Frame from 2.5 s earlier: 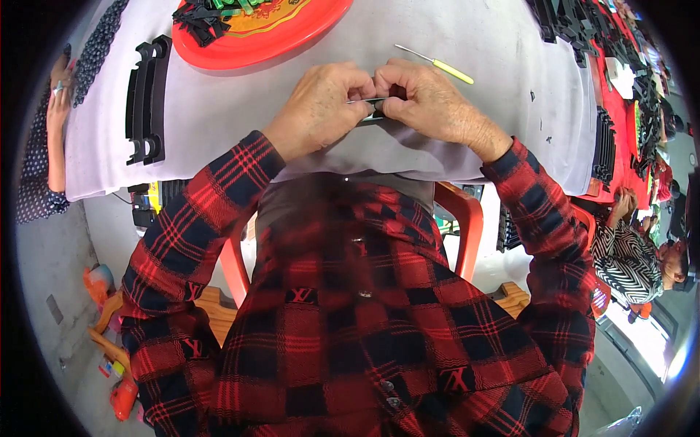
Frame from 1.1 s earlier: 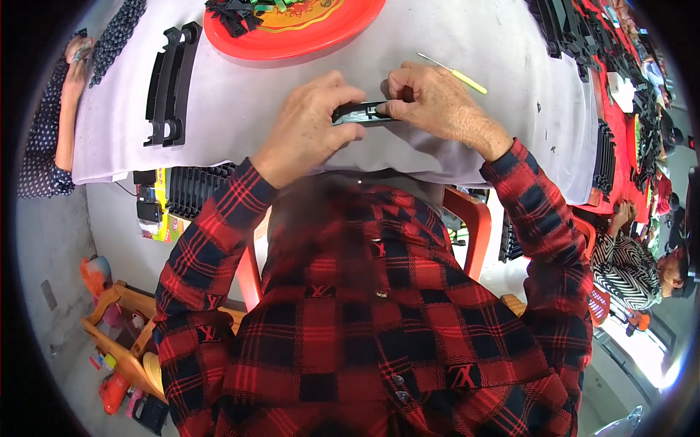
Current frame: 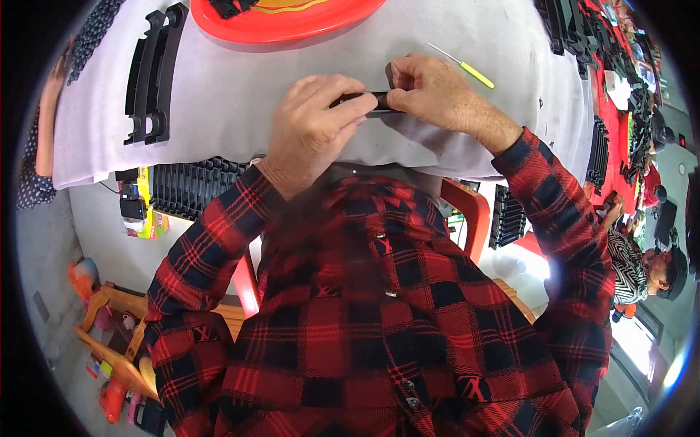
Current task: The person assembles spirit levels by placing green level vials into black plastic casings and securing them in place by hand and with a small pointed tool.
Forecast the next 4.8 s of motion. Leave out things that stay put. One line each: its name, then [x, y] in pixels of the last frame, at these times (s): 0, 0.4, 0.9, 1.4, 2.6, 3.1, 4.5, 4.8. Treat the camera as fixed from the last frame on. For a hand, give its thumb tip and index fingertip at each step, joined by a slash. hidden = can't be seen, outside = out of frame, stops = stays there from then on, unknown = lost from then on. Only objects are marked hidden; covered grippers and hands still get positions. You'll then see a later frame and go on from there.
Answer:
black plastic level casing: [372, 104] [374, 106] [373, 107] [375, 108] [364, 104] [368, 105] [389, 106] [386, 108]
left hand: [360, 120]/[368, 102] [355, 123]/[373, 108] [349, 124]/[372, 107] [352, 123]/[371, 107] [355, 117]/[362, 75] [354, 118]/[360, 75] [357, 119]/[372, 88] [363, 120]/[374, 98]
right hand: [387, 101]/[407, 96] [392, 102]/[409, 95] [388, 104]/[405, 99] [388, 104]/[404, 100] [393, 123]/[376, 109] [390, 126]/[376, 111] [406, 137]/[417, 107] [412, 136]/[425, 105]

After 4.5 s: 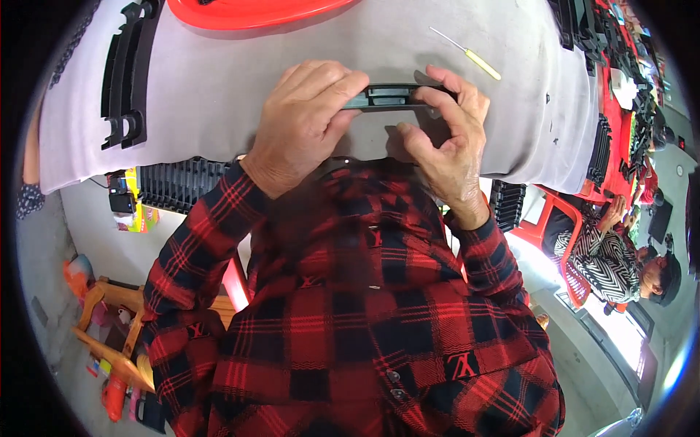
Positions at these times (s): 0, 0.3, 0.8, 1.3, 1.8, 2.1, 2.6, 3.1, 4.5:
black plastic level casing: [385, 96] [380, 99] [295, 54] [99, 81] [111, 78] [103, 76] [112, 67] [98, 77] [85, 87]
black plastic level casing: [115, 74] [115, 74] [115, 74] [115, 74] [115, 74] [115, 74] [118, 63] [104, 74] [93, 85]
black plastic level casing: [138, 71] [138, 71] [138, 71] [138, 71] [138, 71] [138, 71] [129, 58] [114, 70] [104, 82]
black plastic level casing: hidden hidden hidden hidden outside outside outside hidden [391, 206]
left hand: [349, 110]/[367, 76] [355, 112]/[369, 88] [243, 105]/[224, 69] [94, 116]/[80, 115] [100, 115]/[89, 112] [150, 97]/[84, 97] [133, 95]/[92, 98] [117, 95]/[74, 102] [462, 152]/[469, 81]
right hand: [404, 130]/[416, 98] [410, 128]/[425, 96] [442, 106]/[471, 69] [437, 110]/[446, 96] outside outside outside outside [445, 164]/[438, 109]

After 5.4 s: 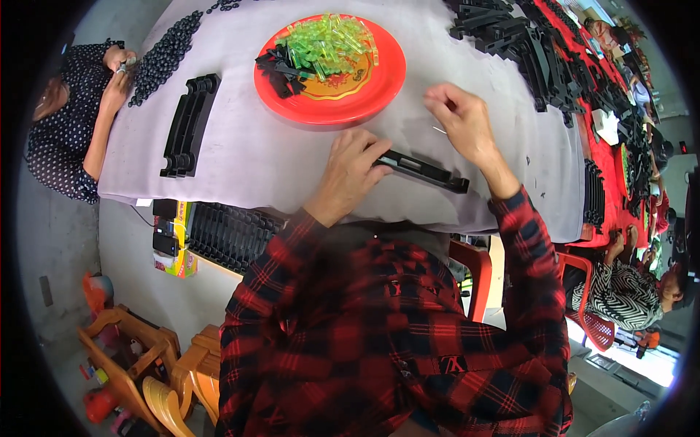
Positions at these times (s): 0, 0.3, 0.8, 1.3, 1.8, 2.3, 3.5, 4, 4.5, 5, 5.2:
black plastic level casing: [410, 166] [406, 164] [401, 165] [399, 164] [393, 164] [404, 168] [413, 174] stops
yellow-handled pointed tool: [446, 133] [446, 133] [446, 133] [446, 133] [446, 133] [446, 133] [446, 133] [446, 133] [446, 133] [458, 133] [469, 127]
green level vial: hidden hidden [397, 73] [420, 171] [408, 165] [416, 171] [404, 173] [403, 173] [409, 168] stops
left hand: [384, 171]/[386, 144] [387, 174]/[389, 148] [383, 176]/[384, 151] [385, 180]/[388, 155] [387, 178]/[389, 152] [384, 180]/[388, 154] [387, 180]/[392, 162] [387, 183]/[386, 161] [399, 182]/[412, 152] [399, 179]/[406, 176] [398, 177]/[406, 174]
right hand: [425, 103]/[427, 101] [377, 58]/[383, 54] [401, 84]/[402, 80] [436, 183]/[430, 171] [423, 173]/[419, 164] [448, 171]/[448, 165] [418, 175]/[427, 171] [416, 178]/[424, 172] [435, 156]/[436, 160] [460, 137]/[462, 132] [469, 132]/[467, 133]

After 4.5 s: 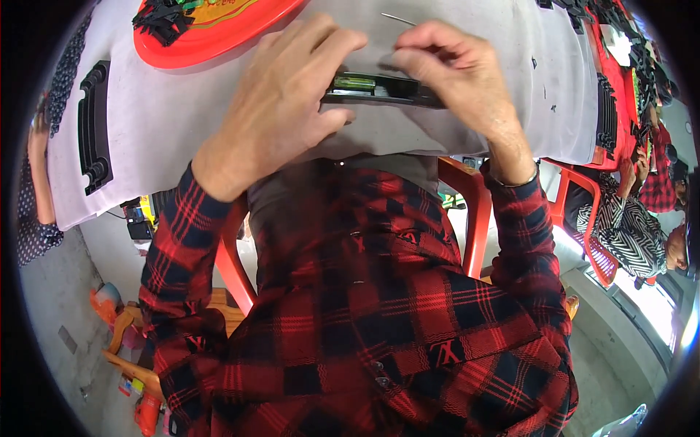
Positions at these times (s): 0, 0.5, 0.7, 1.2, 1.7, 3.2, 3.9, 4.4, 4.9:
yellow-handled pointed tool: [416, 25] [430, 26] [446, 16] [432, 54] [410, 61] [392, 79] [380, 64] [367, 75] [453, 39]
left hand: [344, 105]/[354, 58] [345, 98]/[354, 94] [345, 96]/[355, 91] [353, 104]/[353, 77] [357, 105]/[355, 84] [350, 98]/[345, 74] [348, 95]/[344, 72] [346, 97]/[344, 75] [342, 95]/[339, 73]
right hand: [395, 59]/[398, 64] [434, 29]/[436, 23] [446, 23]/[444, 25] [435, 10]/[410, 48] [402, 8]/[391, 69] [369, 36]/[376, 76] [358, 25]/[354, 72] [330, 52]/[339, 72] outside/[427, 25]

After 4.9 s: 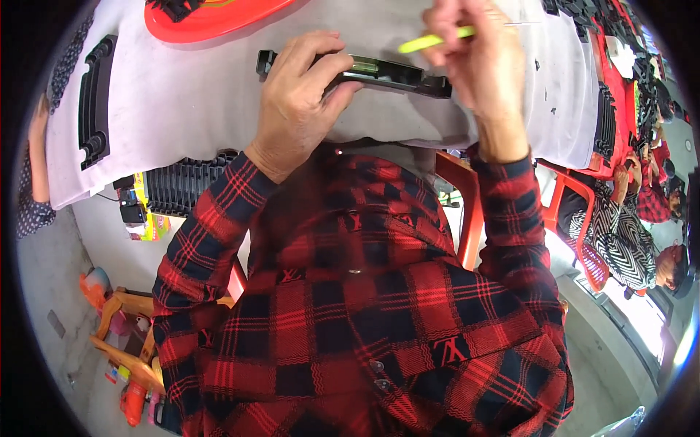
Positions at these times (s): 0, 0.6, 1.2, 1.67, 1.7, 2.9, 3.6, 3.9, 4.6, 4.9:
black plastic level casing: [357, 70] [353, 73] [365, 83] [351, 76] stops
yellow-handled pointed tool: [459, 33] [434, 3] [431, 11] stops
green level vial: [362, 67] [356, 68] [373, 82] [354, 73] [354, 73] [354, 73] hidden hidden hidden hidden
small black plastic strip: hidden hidden hidden hidden hidden outside [363, 82] [425, 96] [449, 97] [427, 97]
left hand: [345, 83]/[344, 60] [351, 84]/[345, 39] [362, 101]/[368, 64] [342, 136]/[345, 112] [340, 137]/[342, 114] [306, 129]/[303, 115] [347, 93]/[347, 82] [404, 106]/[417, 97] [433, 97]/[435, 85] [409, 100]/[410, 93]
right hand: outside/[434, 19] [427, 5]/[435, 4] outside outside outside outside [385, 93]/[376, 86] [438, 89]/[425, 96] [470, 96]/[466, 91] [448, 99]/[445, 103]

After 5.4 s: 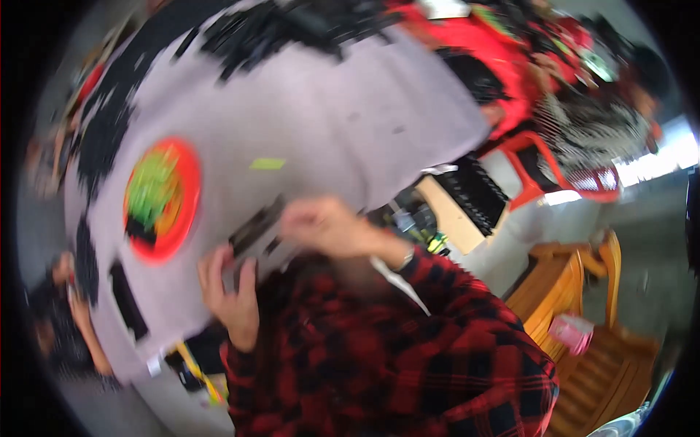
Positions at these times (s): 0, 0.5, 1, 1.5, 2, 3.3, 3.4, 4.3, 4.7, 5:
black plastic level casing: [249, 233] [252, 227] [257, 228] [260, 231] [261, 229] [271, 223] [270, 223] [262, 229] [263, 234] [263, 236]
small black plastic strip: [280, 236] [261, 211] [262, 218] [261, 224] [264, 221] [261, 223] [260, 223] [253, 224] stops
left hand: [249, 260]/[231, 247] [237, 253]/[219, 233] [247, 252]/[236, 241] [254, 250]/[237, 234] [255, 248]/[234, 229] [251, 249]/[252, 237] stops
right hand: [288, 231]/[291, 232] [267, 200]/[272, 205] [265, 207]/[272, 212] [265, 214]/[274, 217] [265, 209]/[276, 213] [267, 209]/[279, 213] [267, 210]/[277, 213] [262, 208]/[257, 197] [261, 222]/[259, 219] [262, 225]/[263, 219]

